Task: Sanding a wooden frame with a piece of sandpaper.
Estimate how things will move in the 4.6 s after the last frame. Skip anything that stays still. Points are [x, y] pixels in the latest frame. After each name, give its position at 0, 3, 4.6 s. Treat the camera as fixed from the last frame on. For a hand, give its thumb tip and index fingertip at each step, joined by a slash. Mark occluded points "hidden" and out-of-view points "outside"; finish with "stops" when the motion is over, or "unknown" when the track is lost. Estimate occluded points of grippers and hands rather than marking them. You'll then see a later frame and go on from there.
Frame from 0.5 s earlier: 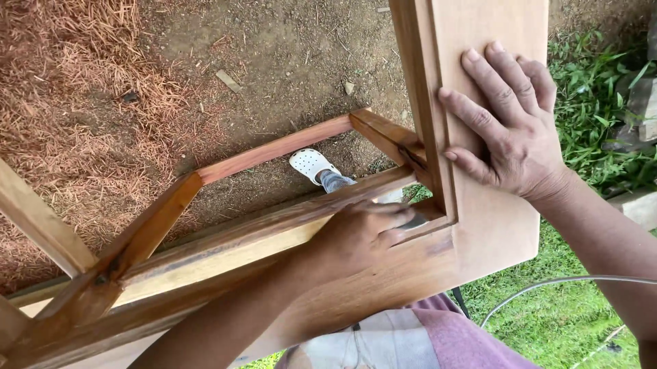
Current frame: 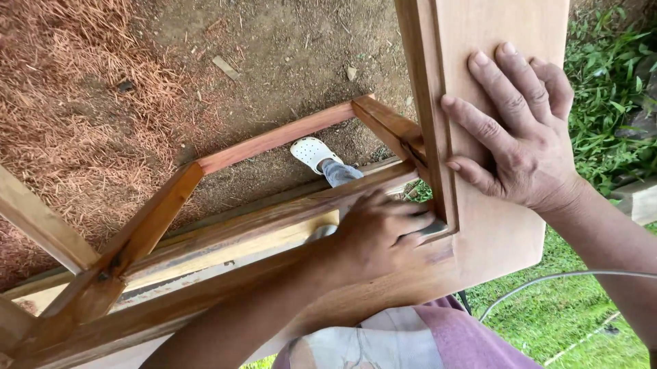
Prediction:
small gray piece of sandpaper: [432, 227] [124, 267] [262, 264]
left hand: [413, 240]/[428, 223] [113, 277]/[112, 266] [256, 267]/[255, 263]
right hand: [443, 161]/[448, 99] [397, 156]/[395, 99] [425, 165]/[435, 111]

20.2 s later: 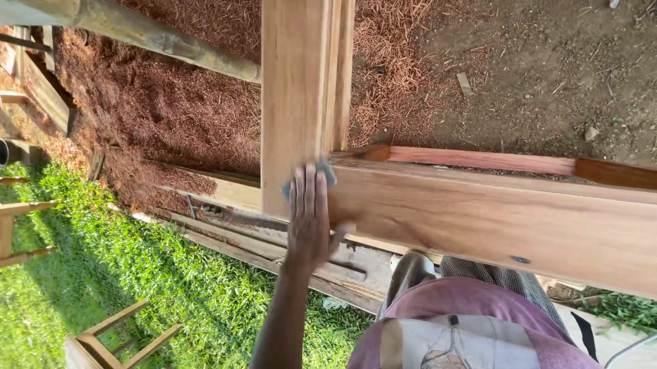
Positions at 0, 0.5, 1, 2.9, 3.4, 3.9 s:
small gray piece of sandpaper: [310, 178] [352, 203] [381, 229] [241, 217] [269, 143] [323, 96]
left hand: [352, 229]/[316, 173] [397, 262]/[369, 198] [415, 297]/[398, 225] [283, 239]/[251, 219] [282, 159]/[271, 144] [336, 129]/[312, 91]

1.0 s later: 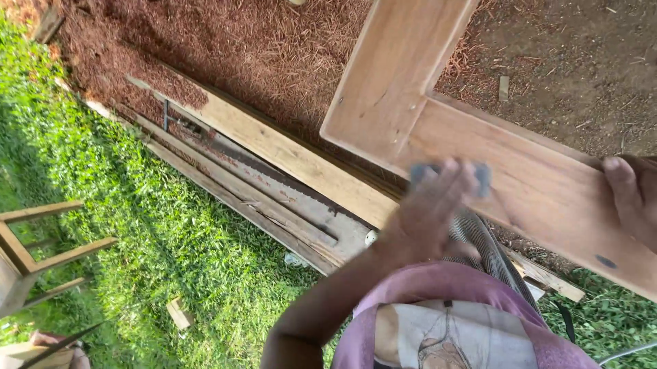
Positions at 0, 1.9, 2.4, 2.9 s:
small gray piece of sandpaper: [450, 178] [293, 127] [344, 53] [440, 5]
left hand: [471, 255]/[469, 179] [346, 162]/[304, 133] [351, 76]/[345, 55] [433, 54]/outside
right hand: [614, 164]/[601, 181] [564, 121]/[572, 134] unknown

